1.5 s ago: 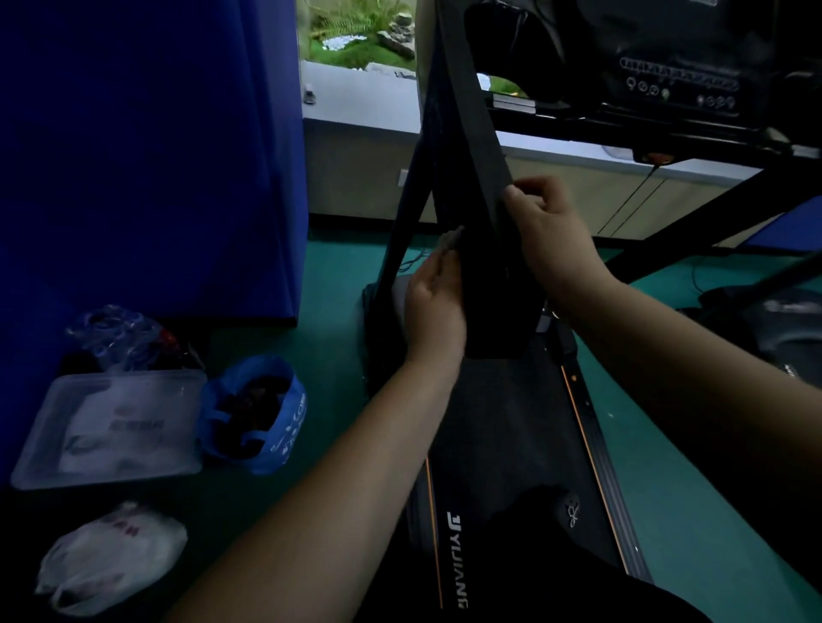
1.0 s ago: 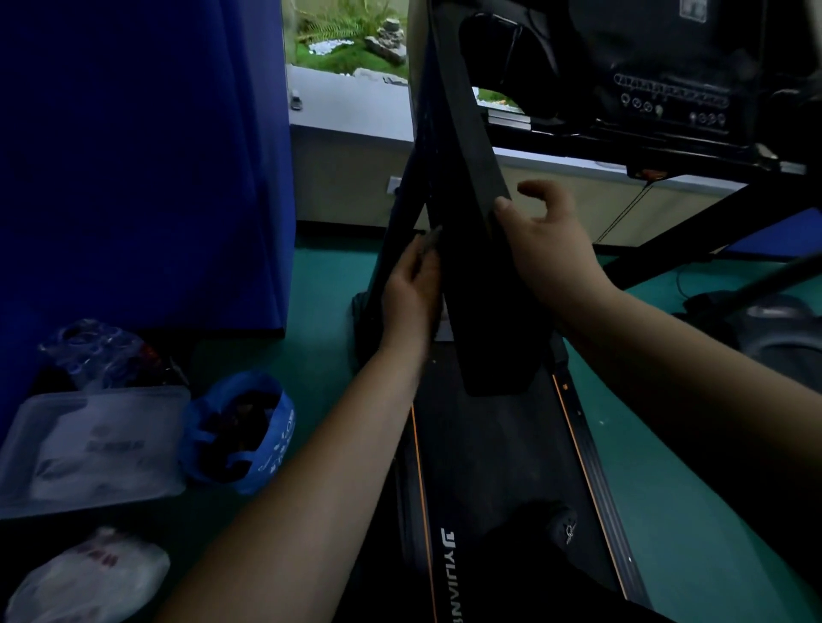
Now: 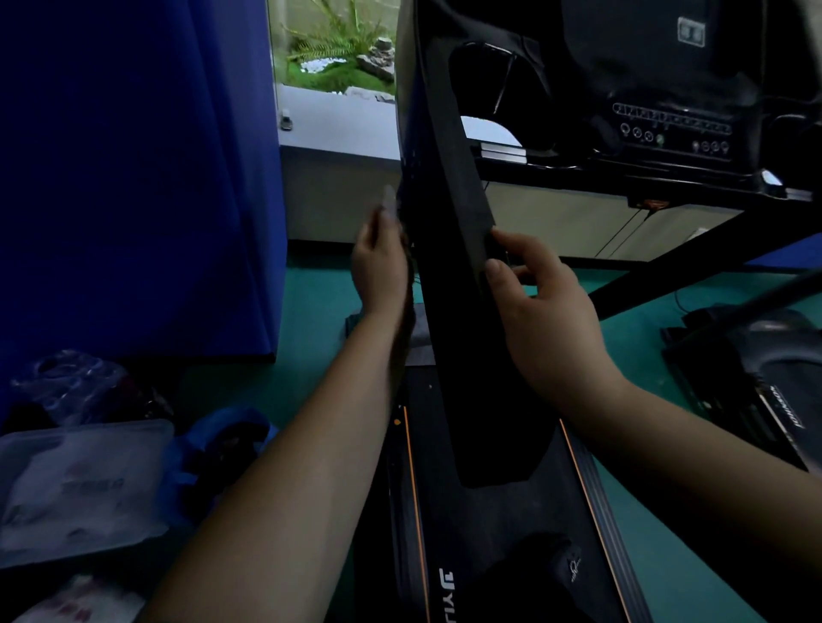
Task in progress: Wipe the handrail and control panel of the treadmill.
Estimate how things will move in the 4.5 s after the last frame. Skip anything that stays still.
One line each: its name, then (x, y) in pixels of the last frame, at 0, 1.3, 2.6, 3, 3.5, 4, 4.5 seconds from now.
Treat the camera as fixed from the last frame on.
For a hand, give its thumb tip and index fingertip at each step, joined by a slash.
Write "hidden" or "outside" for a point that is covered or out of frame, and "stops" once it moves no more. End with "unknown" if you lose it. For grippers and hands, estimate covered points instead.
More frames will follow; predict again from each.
gray cleaning cloth: (390, 206) (436, 312) (448, 309) (435, 198) (428, 112) (400, 47) (412, 177)
left hand: (386, 210)/(393, 212) (449, 326)/(452, 301) (462, 324)/(449, 283) (436, 211)/(432, 185) (426, 115)/(431, 100) (397, 52)/(406, 52) (413, 181)/(414, 172)
right hand: (490, 256)/(493, 220) (491, 256)/(490, 226) (491, 250)/(488, 223) (470, 260)/(488, 220) (439, 248)/(469, 191) (432, 222)/(475, 196) (446, 249)/(473, 196)

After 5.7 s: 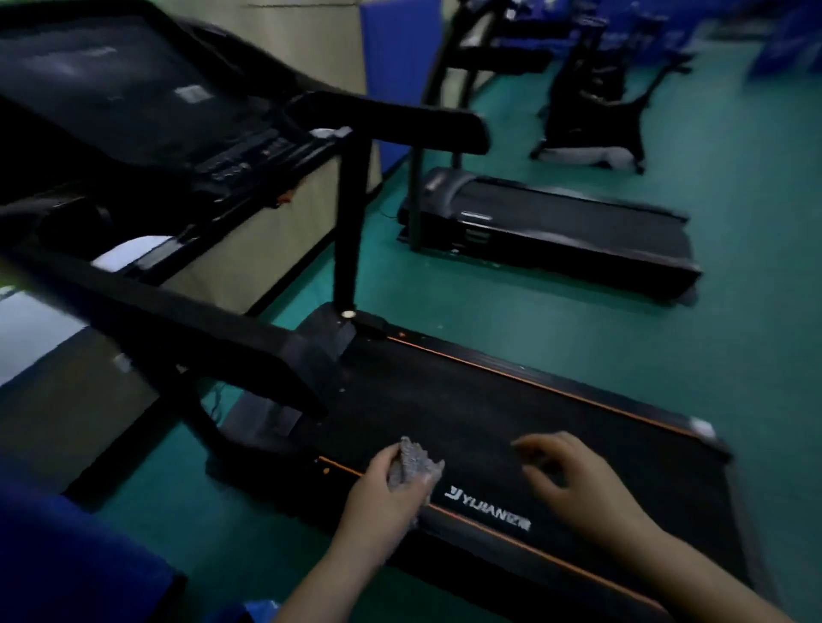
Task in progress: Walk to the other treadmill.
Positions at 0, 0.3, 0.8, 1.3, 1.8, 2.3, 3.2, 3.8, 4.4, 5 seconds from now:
gray cleaning cloth: (415, 465) (489, 505) outside outside outside outside outside (796, 181) (663, 159) (563, 136)
left hand: (434, 470)/(412, 446) (505, 521)/(492, 475) outside outside outside outside outside (802, 179)/(785, 177) (666, 156)/(652, 156) (566, 134)/(556, 134)
right hand: (520, 472)/(511, 452) (658, 598)/(654, 569) outside outside outside outside outside outside (697, 135)/(695, 132) (599, 121)/(597, 118)

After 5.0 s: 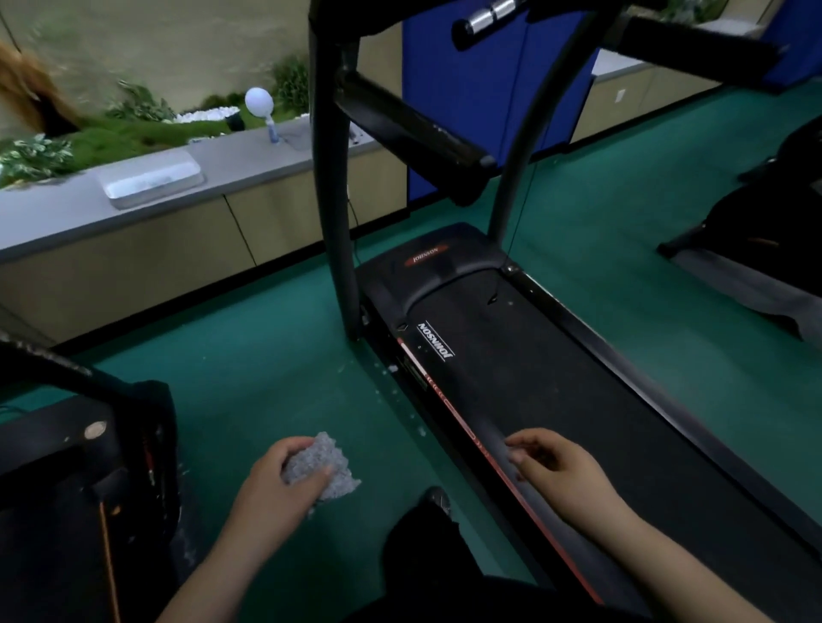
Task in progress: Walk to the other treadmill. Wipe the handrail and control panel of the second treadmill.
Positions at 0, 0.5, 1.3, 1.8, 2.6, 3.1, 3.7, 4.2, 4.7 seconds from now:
gray cleaning cloth: (320, 466) (357, 210) (407, 100) (421, 110) (373, 81) (381, 102) (414, 153) (389, 122) (468, 201)
left hand: (329, 467)/(317, 442) (348, 199)/(348, 188) (406, 96)/(419, 101) (416, 108)/(432, 110) (368, 80)/(382, 76) (387, 109)/(379, 93) (422, 158)/(404, 153) (392, 122)/(384, 119) (458, 198)/(454, 176)
right hand: (511, 455)/(503, 448) (480, 154)/(479, 151) (502, 161)/(479, 172) (493, 146)/(490, 181) (492, 144)/(484, 175) (496, 152)/(485, 172) (491, 153)/(488, 170) (486, 150)/(488, 164) (494, 151)/(482, 167)

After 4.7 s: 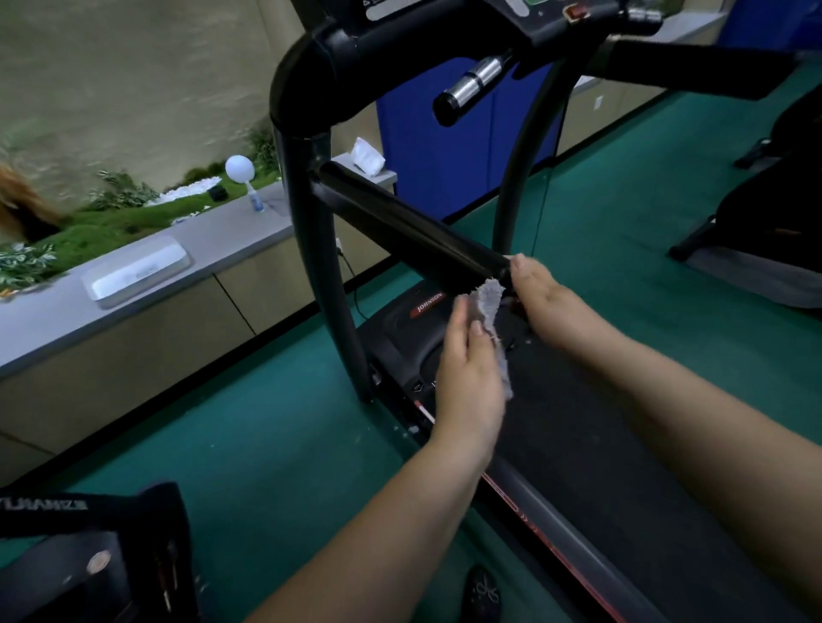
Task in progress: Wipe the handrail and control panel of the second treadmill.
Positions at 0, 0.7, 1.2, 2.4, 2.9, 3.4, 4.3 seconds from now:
gray cleaning cloth: (489, 321) (486, 257) (457, 247) (340, 189) (435, 259) (531, 185) (458, 97)
left hand: (477, 321)/(466, 289) (408, 331)/(421, 309) (490, 247)/(428, 225) (500, 242)/(436, 221) (500, 244)/(431, 224) (486, 234)/(425, 214) (476, 235)/(418, 207)
right hand: (512, 256)/(497, 269) (517, 234)/(490, 244) (464, 243)/(444, 246) (348, 170)/(334, 183) (437, 241)/(414, 240) (525, 153)/(516, 170) (462, 58)/(461, 68)

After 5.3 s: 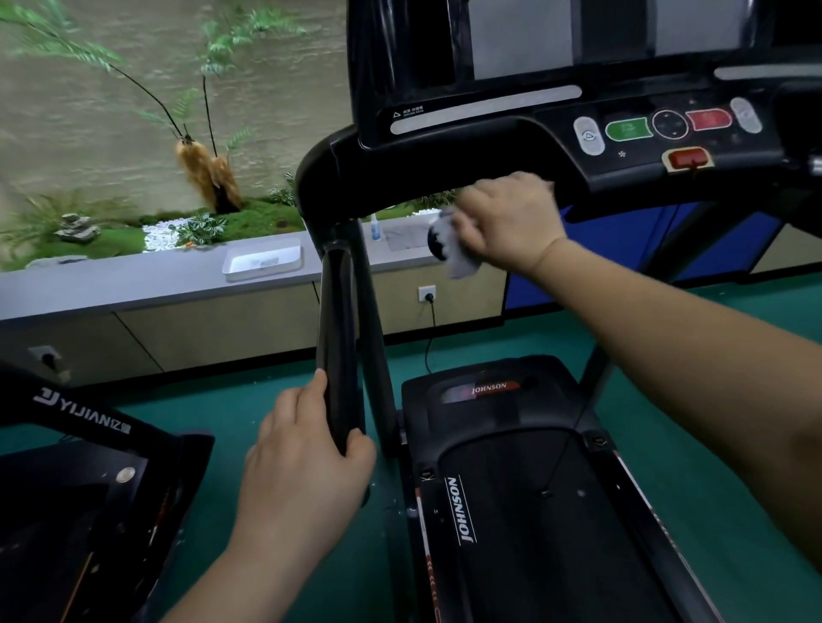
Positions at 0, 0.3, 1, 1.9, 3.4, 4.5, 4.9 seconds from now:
gray cleaning cloth: (456, 241) (482, 220) (477, 225) (466, 245) (491, 271) (463, 209) (418, 188)
left hand: (357, 417)/(318, 356) (355, 421)/(316, 358) (357, 417)/(317, 353) (359, 420)/(324, 352) (348, 410)/(320, 367) (359, 300)/(322, 261) (355, 305)/(320, 274)
right hand: (457, 213)/(476, 215) (497, 191)/(504, 202) (482, 188)/(500, 207) (461, 225)/(498, 246) (527, 212)/(522, 208) (481, 218)/(460, 214) (432, 192)/(401, 185)

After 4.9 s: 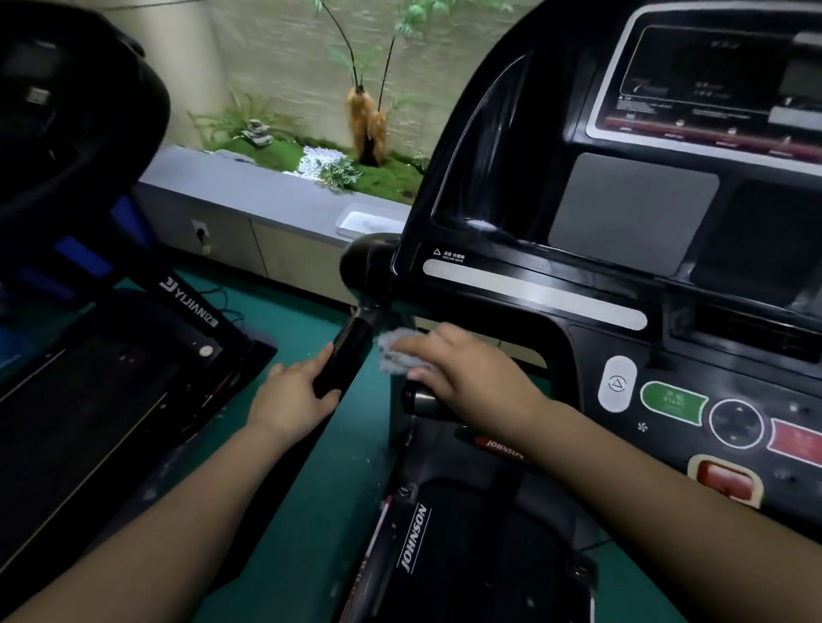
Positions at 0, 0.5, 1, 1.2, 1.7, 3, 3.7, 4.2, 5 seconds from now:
gray cleaning cloth: (399, 352) (377, 340) (394, 245) (395, 228) (356, 298) (623, 281) (682, 305) (585, 273) (536, 256)
left hand: (336, 390)/(327, 343) (334, 306)/(363, 305) (391, 242)/(400, 215) (382, 219)/(387, 232) (362, 300)/(342, 275) (631, 303)/(670, 275) (694, 333)/(733, 298) (622, 286)/(616, 275) (561, 279)/(569, 254)
right hand: (405, 367)/(391, 337) (413, 354)/(404, 301) (586, 321)/(587, 290) (585, 321)/(586, 292) (586, 321)/(586, 290) (619, 351)/(655, 327) (672, 397)/(725, 370) (672, 400)/(724, 370) (672, 299)/(698, 280)

